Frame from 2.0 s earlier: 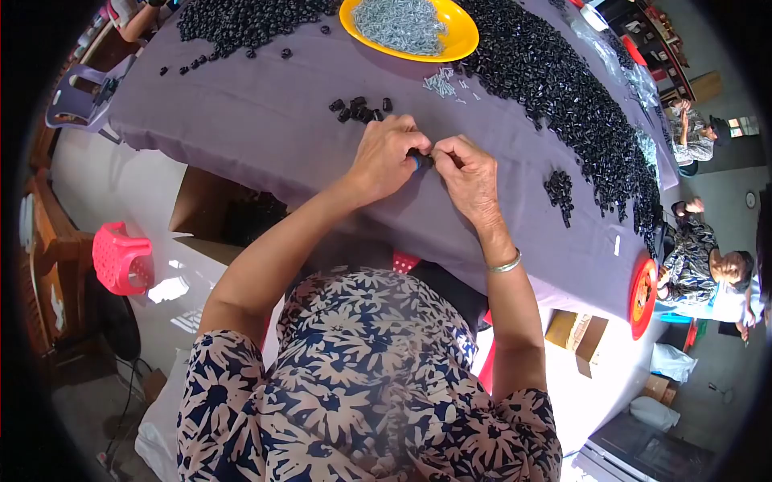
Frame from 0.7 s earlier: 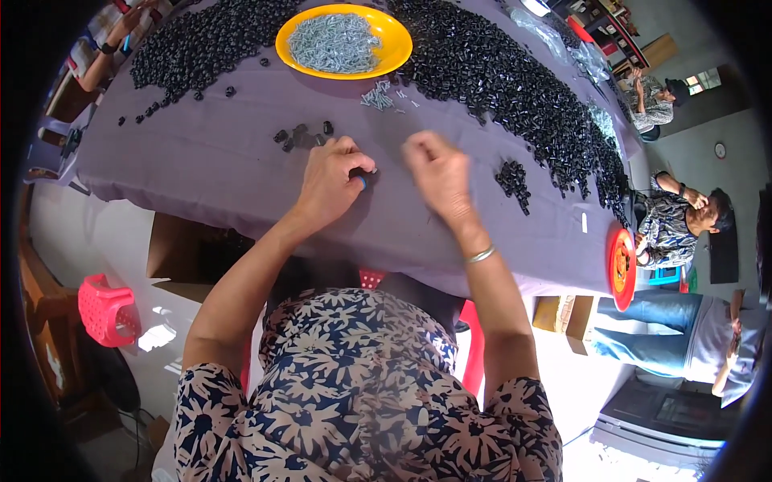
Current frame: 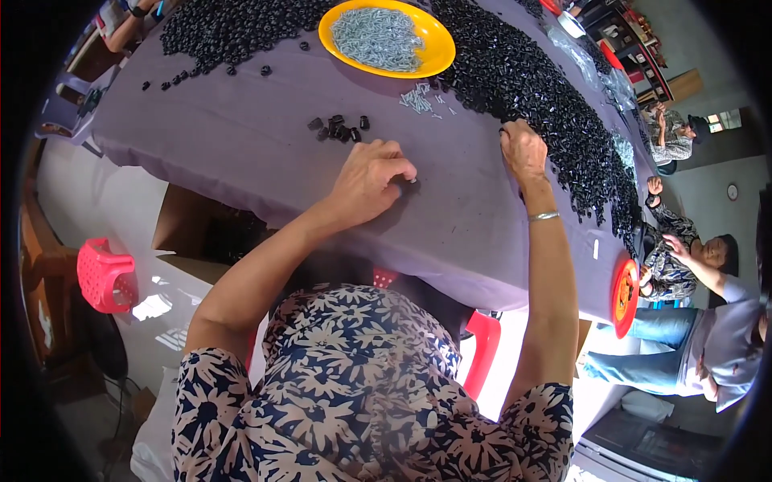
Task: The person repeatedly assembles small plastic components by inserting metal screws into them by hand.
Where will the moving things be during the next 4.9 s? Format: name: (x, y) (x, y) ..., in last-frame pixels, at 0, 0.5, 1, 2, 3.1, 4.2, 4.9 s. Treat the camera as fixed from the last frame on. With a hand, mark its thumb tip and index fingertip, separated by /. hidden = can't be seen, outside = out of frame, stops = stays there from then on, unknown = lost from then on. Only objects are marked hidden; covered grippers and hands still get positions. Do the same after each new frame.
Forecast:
small black plastic cap: hidden (455, 170) (424, 187) (412, 189) hidden hidden hidden
left hand: (386, 184)/(407, 179) (399, 191)/(415, 184) (399, 189)/(413, 185) (394, 187)/(406, 180) (399, 187)/(404, 187) (344, 137)/(353, 122) (414, 182)/(425, 172)
right hand: (504, 132)/(506, 131) (462, 172)/(462, 167) (433, 184)/(430, 176) (423, 187)/(418, 181) (405, 200)/(421, 191) (512, 138)/(511, 134) (433, 182)/(419, 171)

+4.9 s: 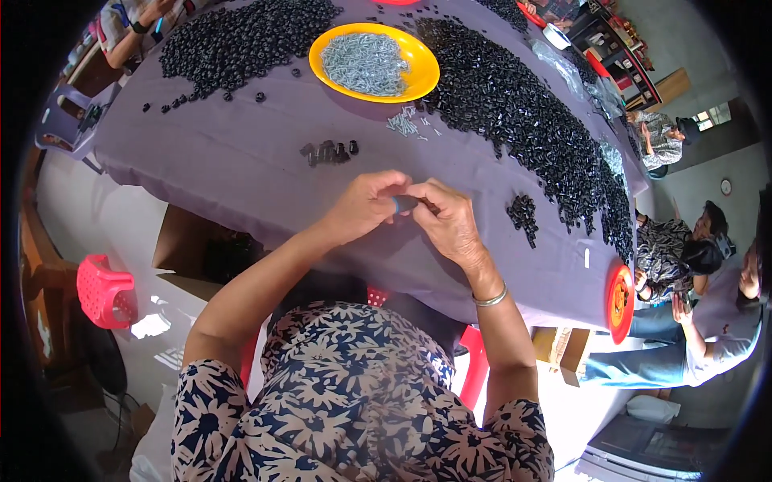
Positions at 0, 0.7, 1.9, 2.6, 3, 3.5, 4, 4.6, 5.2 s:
black plastic housing: (408, 204) (395, 202) (398, 180) (397, 190) (401, 202) (403, 209) (394, 202) (395, 216) hidden
small metal screw: hidden (425, 139) (408, 175) (418, 181) (413, 200) hidden hidden (406, 215) hidden
left hand: (402, 202)/(412, 193) (384, 201)/(406, 190) (386, 183)/(401, 170) (381, 194)/(405, 171) (391, 206)/(410, 183) (392, 205)/(411, 181) (386, 206)/(408, 170) (380, 219)/(405, 207) (385, 220)/(396, 213)
right hand: (420, 202)/(406, 192) (432, 139)/(433, 134) (411, 177)/(407, 177) (425, 181)/(425, 177) (424, 198)/(423, 196) (421, 204)/(418, 198) (416, 205)/(410, 199) (421, 222)/(423, 205) (405, 221)/(409, 215)

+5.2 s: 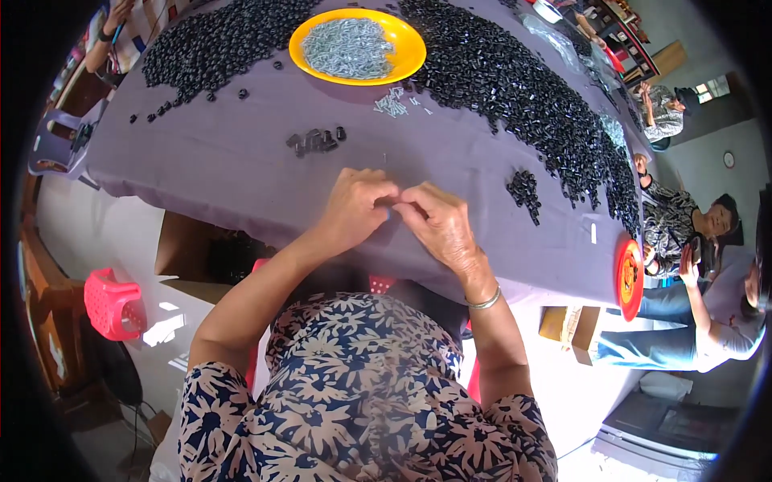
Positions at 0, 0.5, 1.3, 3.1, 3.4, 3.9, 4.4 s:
small black plastic cap: hidden hidden (480, 107) (427, 195) (425, 196) (430, 193) (410, 202)
right hand: (402, 205)/(405, 199) (402, 203)/(405, 202) (484, 110)/(479, 95) (430, 198)/(423, 190) (426, 202)/(420, 191) (431, 199)/(429, 186) (422, 202)/(416, 193)

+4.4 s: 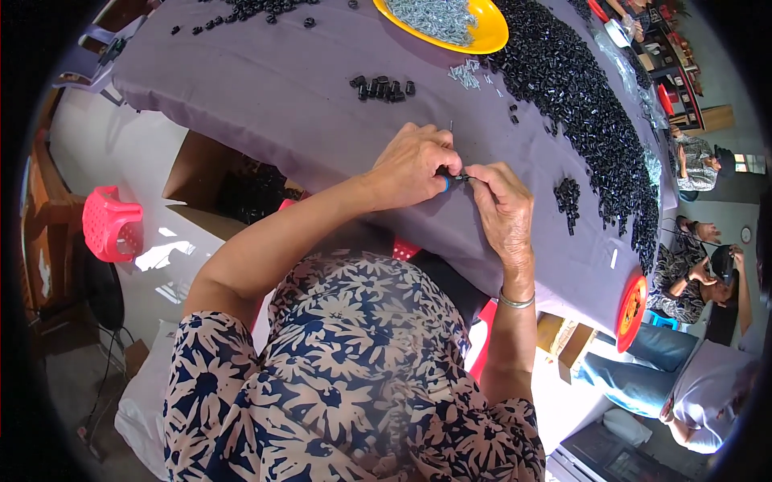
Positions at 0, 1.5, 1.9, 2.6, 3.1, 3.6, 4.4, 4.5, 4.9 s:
black plastic housing: (446, 174) (444, 171) (447, 171) hidden hidden hidden hidden (385, 105) (385, 105)
left hand: (435, 177)/(450, 174) (432, 173)/(446, 169) (431, 171)/(446, 169) (442, 179)/(454, 163) (435, 174)/(451, 161) (440, 187)/(454, 174) (406, 140)/(431, 111) (420, 160)/(445, 134) (424, 167)/(444, 140)
right hand: (476, 181)/(473, 170) (466, 179)/(463, 170) (466, 180)/(461, 170) (454, 188)/(455, 174) (442, 186)/(451, 175) (455, 199)/(451, 175) (511, 136)/(513, 132) (520, 131)/(524, 127) (505, 135)/(508, 133)

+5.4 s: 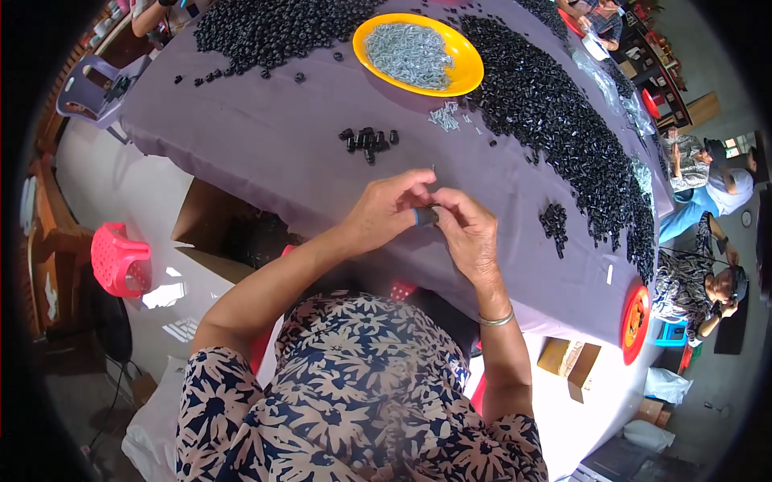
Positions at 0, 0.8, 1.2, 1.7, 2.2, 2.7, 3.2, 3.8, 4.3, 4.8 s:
black plastic housing: (426, 216) (424, 205) (424, 214) (420, 213) (421, 216) (422, 220) (423, 223) (426, 208) (429, 197) (431, 202)
small metal screw: (433, 167) (433, 167) (433, 167) (433, 167) (433, 167) (433, 167) (433, 167) (425, 166) (451, 194) (444, 201)
left hand: (412, 211)/(434, 178) (410, 204)/(429, 191) (408, 218)/(433, 204) (405, 217)/(431, 206) (453, 217)/(475, 210) (437, 202)/(453, 172) (420, 221)/(427, 206) (394, 200)/(411, 189) (422, 201)/(433, 197) (421, 202)/(434, 197)
right hand: (436, 209)/(438, 200) (441, 204)/(433, 198) (477, 188)/(473, 182) (537, 181)/(536, 178) (490, 153)/(482, 145) (462, 183)/(461, 178) (439, 212)/(435, 210) (434, 161)/(442, 160) (455, 188)/(453, 188) (450, 195)/(450, 196)

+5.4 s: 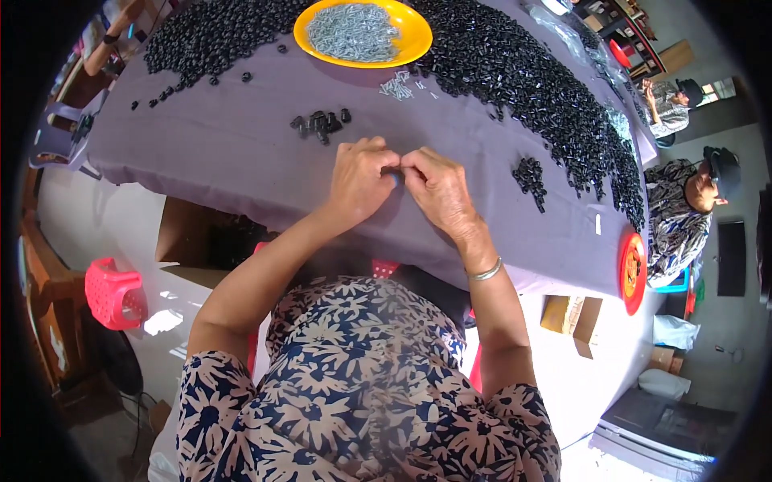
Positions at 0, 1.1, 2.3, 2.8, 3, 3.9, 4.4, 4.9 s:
small black plastic cap: hidden (447, 182) (418, 171) (410, 180) (410, 179) hidden hidden hidden
left hand: (385, 174)/(393, 167) (387, 180)/(403, 176) (392, 183)/(406, 176) (395, 183)/(404, 179) (393, 181)/(402, 176) (395, 177)/(402, 166) stops
right hand: (410, 169)/(408, 167) (454, 186)/(455, 173) (426, 172)/(423, 163) (422, 177)/(420, 170) (422, 177)/(419, 171) (417, 189)/(414, 175) (403, 185)/(413, 175) (415, 186)/(418, 168)

